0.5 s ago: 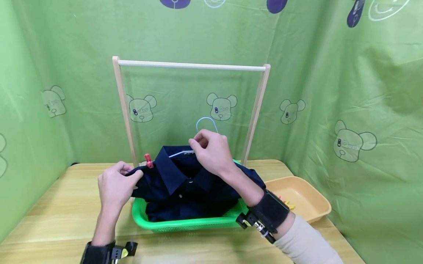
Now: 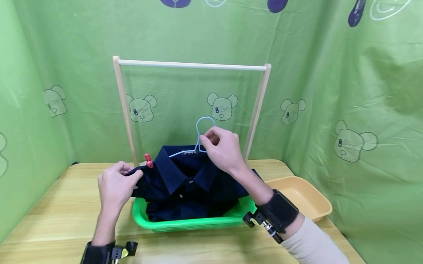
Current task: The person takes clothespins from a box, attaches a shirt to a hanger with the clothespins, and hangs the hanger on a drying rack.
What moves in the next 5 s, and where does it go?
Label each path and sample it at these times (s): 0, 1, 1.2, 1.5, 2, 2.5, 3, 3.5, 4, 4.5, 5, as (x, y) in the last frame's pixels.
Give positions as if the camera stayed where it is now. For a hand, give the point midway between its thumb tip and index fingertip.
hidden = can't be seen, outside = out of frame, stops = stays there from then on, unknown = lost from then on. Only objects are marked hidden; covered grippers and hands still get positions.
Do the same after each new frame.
right hand: (212, 139) (229, 137) (234, 137) (241, 139) (250, 144) (258, 149) (265, 157) (272, 167) (282, 175) (286, 182) (288, 189)

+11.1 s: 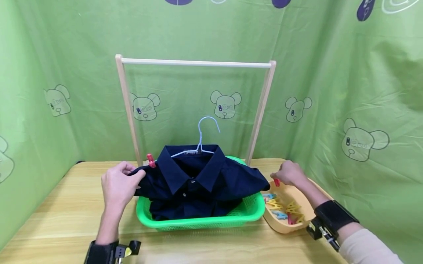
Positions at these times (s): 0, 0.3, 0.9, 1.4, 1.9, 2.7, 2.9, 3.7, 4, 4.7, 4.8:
red clothespin: (276, 181) (276, 175) (269, 169) (262, 163) (255, 157) (245, 152) (243, 151) (235, 152) (233, 154) stops
right hand: (285, 178) (284, 173) (278, 166) (270, 158) (264, 153) (255, 148) (254, 147) (247, 149) (245, 150) (243, 152) (242, 153)

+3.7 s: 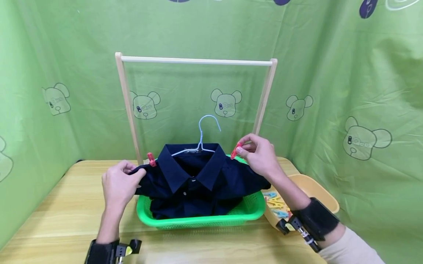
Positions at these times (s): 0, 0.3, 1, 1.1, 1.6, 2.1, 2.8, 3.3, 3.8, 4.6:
right hand: (247, 148) (246, 149) (243, 151) (243, 151) (242, 151) stops

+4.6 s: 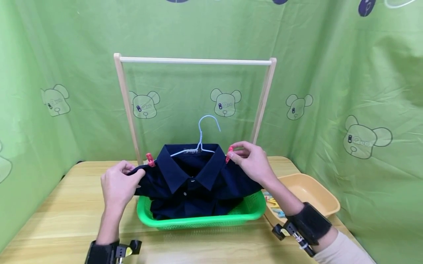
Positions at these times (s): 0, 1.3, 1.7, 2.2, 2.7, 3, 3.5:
navy button-up shirt: (196, 184) (197, 184) (197, 183) (197, 183) (197, 183) (196, 180) (194, 174)
light blue wire hanger: (200, 142) (201, 141) (201, 141) (201, 139) (201, 140) (200, 135) (200, 123)
red clothespin: (150, 160) (151, 160) (150, 159) (150, 159) (151, 158) (149, 153) (149, 140)
red clothespin: (229, 155) (230, 154) (230, 154) (230, 153) (230, 153) (229, 149) (228, 137)
left hand: (150, 170) (151, 170) (151, 170) (151, 169) (151, 168) (150, 163) (150, 149)
right hand: (239, 151) (244, 153) (246, 153) (247, 154) (249, 154) (250, 155) (254, 158)

